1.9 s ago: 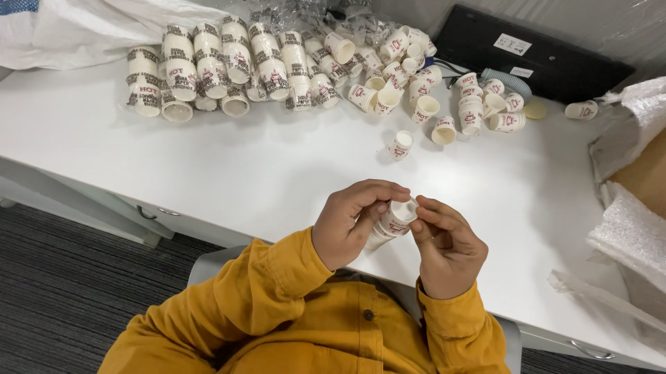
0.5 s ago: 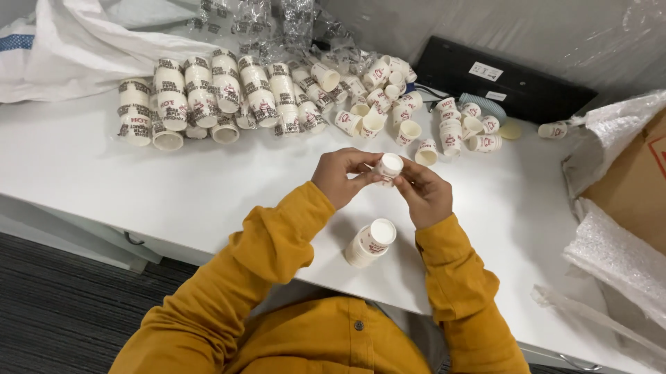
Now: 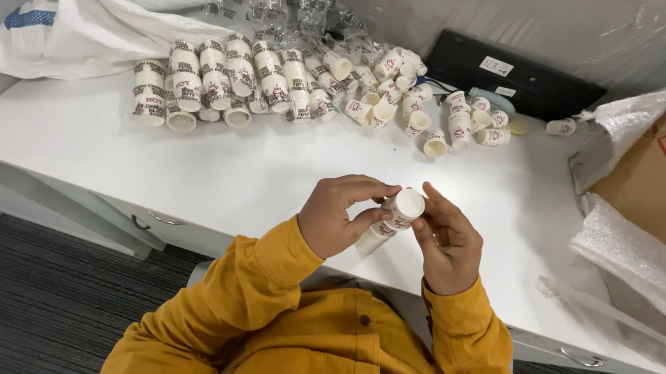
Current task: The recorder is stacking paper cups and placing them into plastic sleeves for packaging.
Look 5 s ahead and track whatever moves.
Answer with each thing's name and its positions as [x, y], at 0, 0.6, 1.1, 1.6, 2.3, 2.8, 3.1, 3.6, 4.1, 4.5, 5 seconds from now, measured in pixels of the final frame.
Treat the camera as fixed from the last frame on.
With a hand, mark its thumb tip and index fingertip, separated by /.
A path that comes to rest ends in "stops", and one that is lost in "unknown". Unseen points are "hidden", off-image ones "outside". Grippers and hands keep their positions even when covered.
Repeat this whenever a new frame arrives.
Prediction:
white paper cup with red print: [404, 208] [388, 222] [388, 216] [388, 216] [388, 216] [388, 216] [388, 216] [388, 216] hidden hidden hidden
white paper cup with red print: [435, 143] [435, 143] [435, 143] [429, 144] [387, 159] [396, 155] [420, 148] [432, 195] [407, 205] [400, 211] [393, 219]
white paper cup with red print: hidden hidden hidden hidden hidden hidden [366, 147] [359, 144] [367, 133] stops
left hand: [389, 216]/[400, 189] [375, 222]/[398, 200] [366, 219]/[394, 194] [366, 163]/[366, 141] [383, 181]/[390, 142] [383, 166]/[379, 159] [359, 152]/[358, 151] [363, 166]/[364, 153] [389, 215]/[407, 192] [388, 221]/[397, 199] [377, 231]/[393, 211]
right hand: [418, 221]/[424, 192] [401, 231]/[405, 203] [405, 233]/[413, 199] [418, 168]/[431, 143] [387, 166]/[395, 143] [398, 161]/[402, 144] [420, 154]/[426, 135] [435, 203]/[449, 172] [409, 218]/[410, 194] [409, 222]/[409, 200] [388, 241]/[399, 226]

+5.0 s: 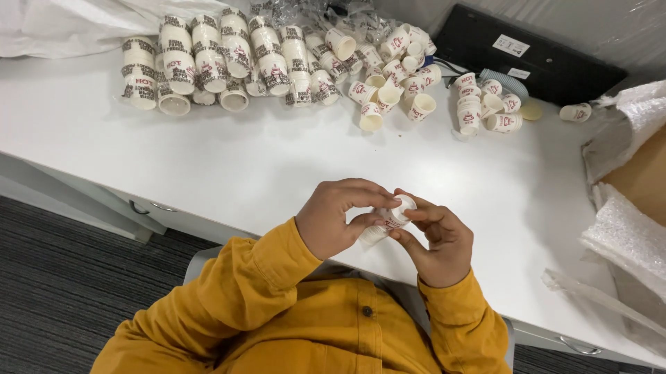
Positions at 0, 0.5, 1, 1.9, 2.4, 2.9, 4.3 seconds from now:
stack of white paper cups: [377, 231] [385, 221] [389, 218] [420, 213] [418, 241] [389, 259] [394, 254]
white paper cup with red print: [399, 211] [398, 209] [407, 209] [438, 178] [411, 200] [374, 225] [381, 224]
clear plastic sleeve with black print: hidden hidden hidden [367, 42] [332, 162] [336, 161] [342, 187]
left hand: [381, 221]/[399, 201] [381, 228]/[398, 198] [373, 65]/[375, 37] [315, 39]/[315, 29] [328, 205]/[329, 197] [349, 206]/[358, 183] [368, 247]/[354, 225]
right hand: [393, 231]/[405, 217] [365, 238]/[415, 202] [361, 234]/[427, 203] [411, 251]/[444, 181] [423, 270]/[427, 205] [387, 280]/[393, 231] [383, 277]/[397, 225]

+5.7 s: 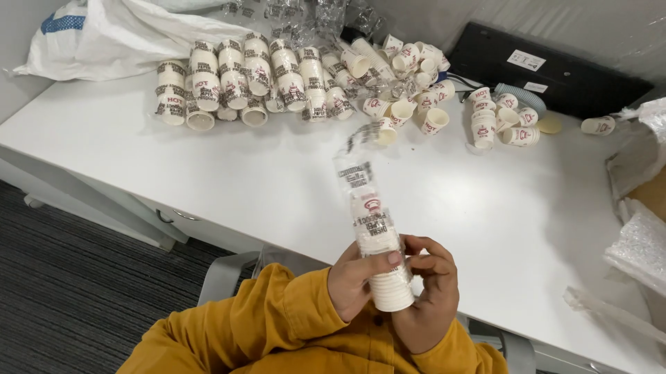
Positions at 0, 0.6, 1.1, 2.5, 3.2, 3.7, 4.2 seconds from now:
stack of white paper cups: [382, 252] [405, 255] [396, 248] [379, 267] [357, 234] [375, 257] [378, 253]
white paper cup with red print: [367, 205] [406, 213] [390, 202] [365, 229] [339, 189] [345, 212] [373, 210]
clear plastic sleeve with black print: [365, 197] [406, 223] [395, 235] [382, 270] [362, 253] [375, 257] [379, 249]
left hand: [396, 253]/[408, 245] [407, 290]/[417, 250] [423, 253]/[417, 217] [404, 267]/[384, 226] [365, 225]/[369, 212] [368, 247]/[388, 238] [376, 281]/[368, 231]
right hand: [382, 280]/[413, 256] [397, 283]/[426, 250] [393, 276]/[407, 277] [401, 272]/[411, 282] [397, 320]/[412, 303] [402, 323]/[412, 310] [390, 304]/[409, 297]

